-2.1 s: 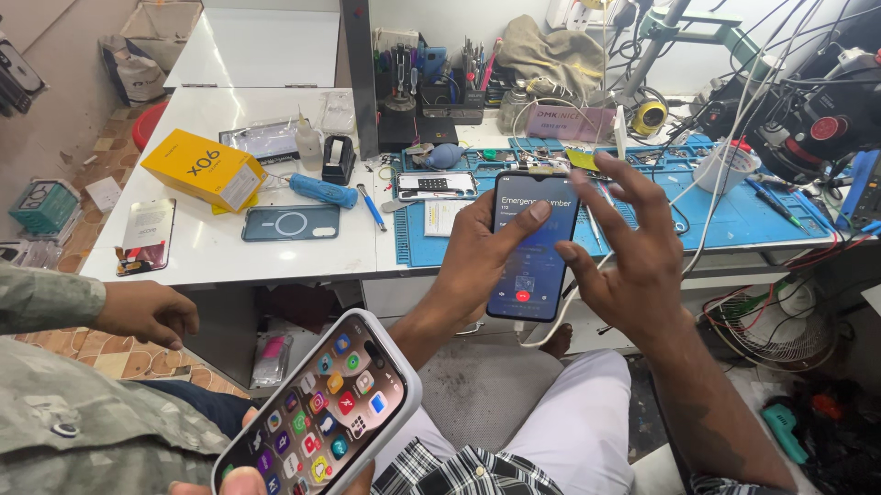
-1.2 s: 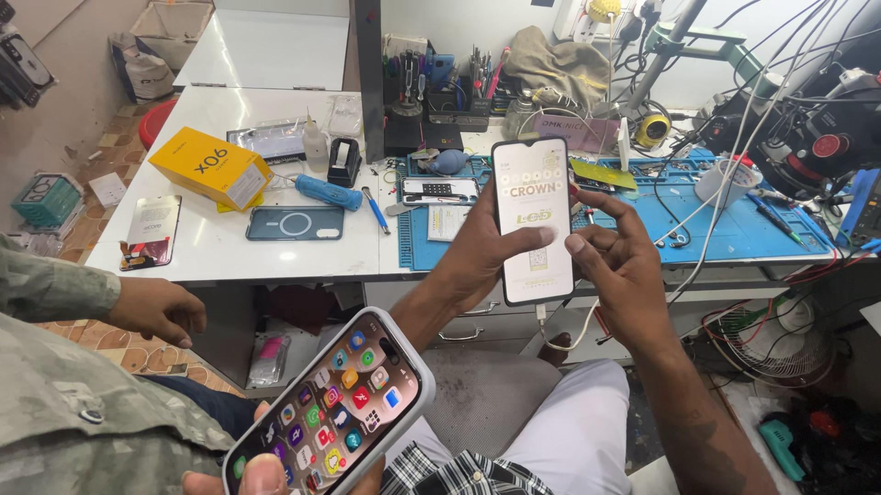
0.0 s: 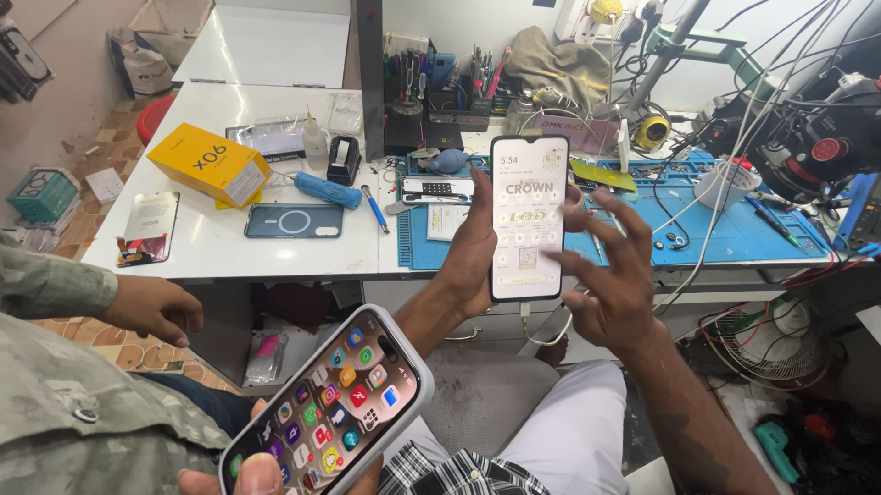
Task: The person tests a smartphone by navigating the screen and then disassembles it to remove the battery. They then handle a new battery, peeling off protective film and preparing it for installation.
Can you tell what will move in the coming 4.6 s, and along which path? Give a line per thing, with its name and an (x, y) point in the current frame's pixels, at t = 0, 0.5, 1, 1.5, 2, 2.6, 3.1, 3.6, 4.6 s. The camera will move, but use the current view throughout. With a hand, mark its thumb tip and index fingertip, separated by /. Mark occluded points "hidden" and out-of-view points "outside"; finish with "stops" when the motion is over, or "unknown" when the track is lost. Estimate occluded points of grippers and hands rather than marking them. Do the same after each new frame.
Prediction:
black smartphone: (529, 217) (528, 212) (547, 229) (572, 255) (627, 259) (702, 231) (653, 224) (651, 222) (682, 232)
white charging cable: (562, 333) (560, 326) (577, 346) (606, 355) (665, 352) (746, 334) (695, 316) (692, 313) (714, 315)
left hand: (467, 163)/(567, 171) (468, 157)/(565, 164) (498, 161)/(591, 157) (504, 315)/(557, 286) (574, 331)/(625, 287) (632, 363)/(692, 310) (587, 329)/(644, 283) (588, 328)/(647, 263) (526, 341)/(574, 274)
right hand: (557, 291)/(543, 245) (547, 303)/(539, 233) (553, 307)/(550, 231) (645, 328)/(629, 270) (710, 344)/(681, 283) (782, 327)/(739, 257) (717, 312)/(688, 250) (698, 309)/(669, 242) (686, 306)/(670, 229)

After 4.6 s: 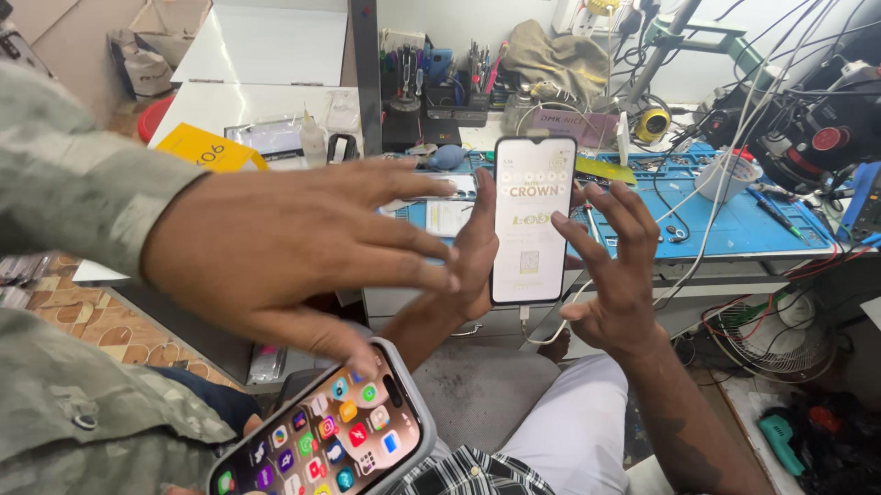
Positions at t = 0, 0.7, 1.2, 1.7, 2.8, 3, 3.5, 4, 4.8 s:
black smartphone: (531, 220) (515, 212) (523, 207) (506, 202) (517, 190) (525, 183) (538, 178) (557, 192) (547, 162)
white charging cable: (564, 320) (564, 312) (572, 294) (561, 320) (577, 291) (577, 287) (580, 288) (584, 283) (587, 267)
left hand: (334, 353)/(408, 271) (258, 333)/(302, 293) (247, 355)/(289, 325) (401, 302)/(468, 285) (447, 168)/(549, 161) (455, 151)/(563, 145) (471, 151)/(562, 135) (499, 159)/(577, 145) (473, 134)/(570, 107)
right hand: (558, 308)/(556, 218) (541, 332)/(534, 250) (544, 303)/(547, 214) (538, 352)/(527, 265) (559, 308)/(549, 232) (548, 311)/(539, 231) (582, 252)/(557, 174) (588, 218)/(570, 121) (578, 208)/(557, 197)

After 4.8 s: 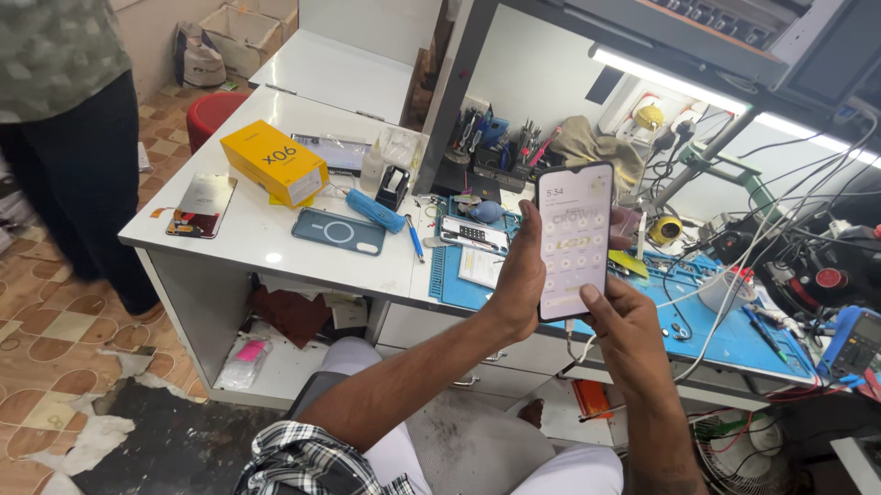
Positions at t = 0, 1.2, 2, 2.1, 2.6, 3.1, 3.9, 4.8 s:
black smartphone: (573, 242) (506, 277) (403, 226) (381, 230) (466, 357) (452, 370) (458, 368) (459, 370)
white and yellow phone battery: hidden (514, 289) (418, 237) (393, 243) (468, 370) (453, 383) stops
white charging cable: (586, 349) (612, 351) (613, 352) (628, 350) (610, 391) stops
left hand: (519, 201)/(605, 200) (519, 281)/(523, 245) (421, 223)/(409, 184) (393, 225)/(394, 186) (424, 317)/(487, 332) (416, 339)/(471, 364) (432, 339)/(475, 362) (435, 341)/(477, 369)
right hand: (590, 291)/(570, 276) (545, 343)/(527, 347) (551, 355)/(537, 368) (570, 356)/(564, 374) (510, 356)/(506, 338) (478, 359)/(473, 341) stops

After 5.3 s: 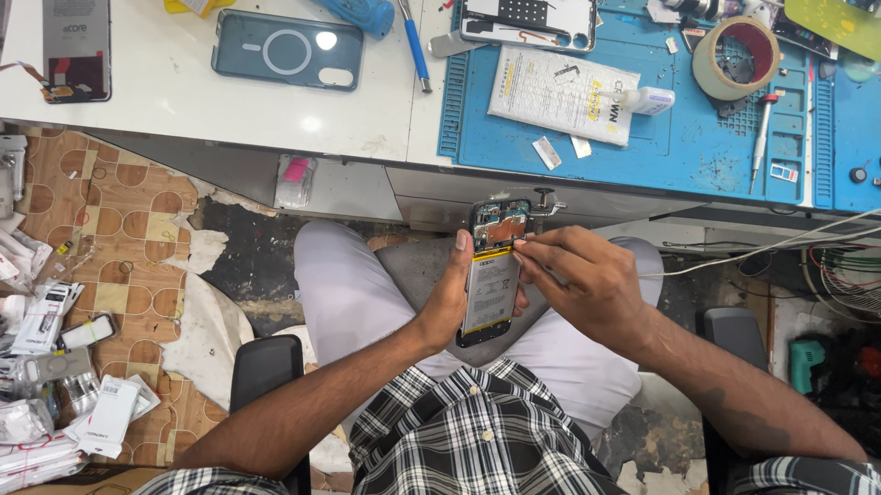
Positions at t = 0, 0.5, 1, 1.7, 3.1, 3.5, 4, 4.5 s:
black smartphone: (493, 272) (495, 274) (499, 274) (486, 266) (465, 256) stops
white and yellow phone battery: (490, 292) (492, 294) (494, 292) (484, 285) (471, 276) (473, 277) stops
left hand: (457, 237)/(524, 259) (464, 249)/(524, 271) (480, 246)/(524, 274) (445, 221)/(520, 241) (433, 237)/(486, 233) (429, 236)/(490, 229) stops
right hand: (525, 266)/(521, 245) (526, 266)/(527, 246) (527, 263)/(531, 248) (519, 271)/(522, 250) (485, 343)/(472, 323) (477, 345)/(475, 326) (476, 344)/(474, 327) (477, 349)/(479, 332)

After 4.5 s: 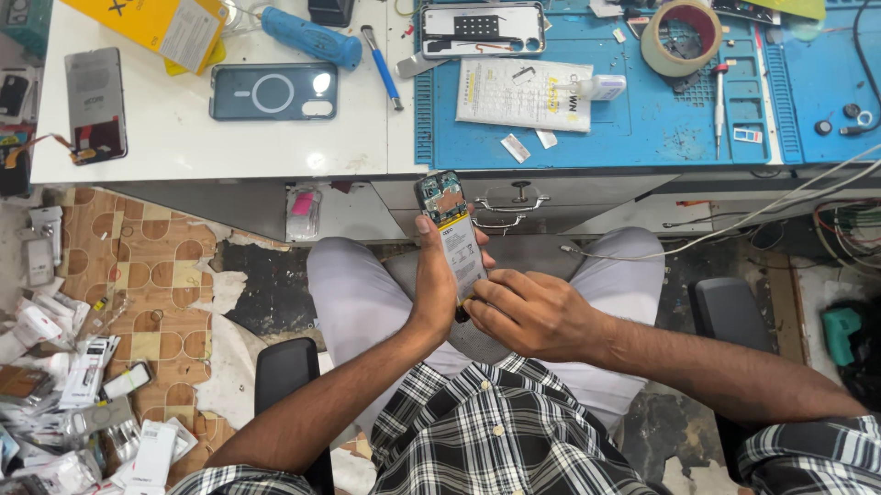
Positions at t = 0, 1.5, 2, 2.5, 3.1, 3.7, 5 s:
black smartphone: (454, 239) (473, 248) (490, 238) (483, 250) (479, 233) (519, 206) (486, 232)
white and yellow phone battery: (463, 254) (512, 251) (602, 181) (658, 104) (648, 102) stops
left hand: (414, 223)/(471, 211) (438, 224)/(498, 199) (447, 209)/(518, 199) (427, 215)/(525, 210) (428, 217)/(483, 193) (476, 211)/(489, 196) (466, 219)/(518, 206)
right hand: (476, 320)/(475, 302) (529, 293)/(540, 271) (666, 193)/(635, 202) (697, 113)/(671, 121) (566, 203)/(577, 179) (553, 212)/(539, 204) (501, 287)/(503, 260)

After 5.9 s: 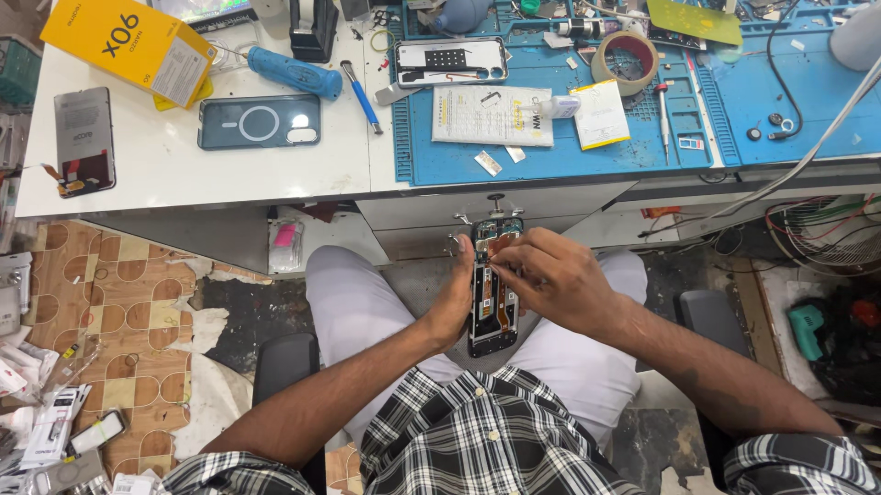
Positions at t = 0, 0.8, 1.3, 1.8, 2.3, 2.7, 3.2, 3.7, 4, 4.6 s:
black smartphone: (494, 285) (497, 287) (497, 287) (479, 266) (464, 253) (441, 240) (444, 245) (450, 238) (464, 223) (494, 201)
left hand: (459, 238)/(524, 254) (462, 247)/(519, 251) (464, 248)/(520, 264) (431, 216)/(510, 220) (405, 209)/(487, 202) (383, 220)/(447, 187) (391, 235)/(443, 196) (394, 236)/(451, 215) (386, 234)/(429, 205) (373, 218)/(428, 182)
right hand: (498, 276)/(502, 258) (499, 275)/(503, 259) (501, 276)/(505, 258) (498, 302)/(500, 287) (502, 333)/(483, 318) (489, 281)/(489, 228) (465, 324)/(474, 245) (463, 322)/(478, 245) (472, 308)/(486, 230) (493, 290)/(509, 212)

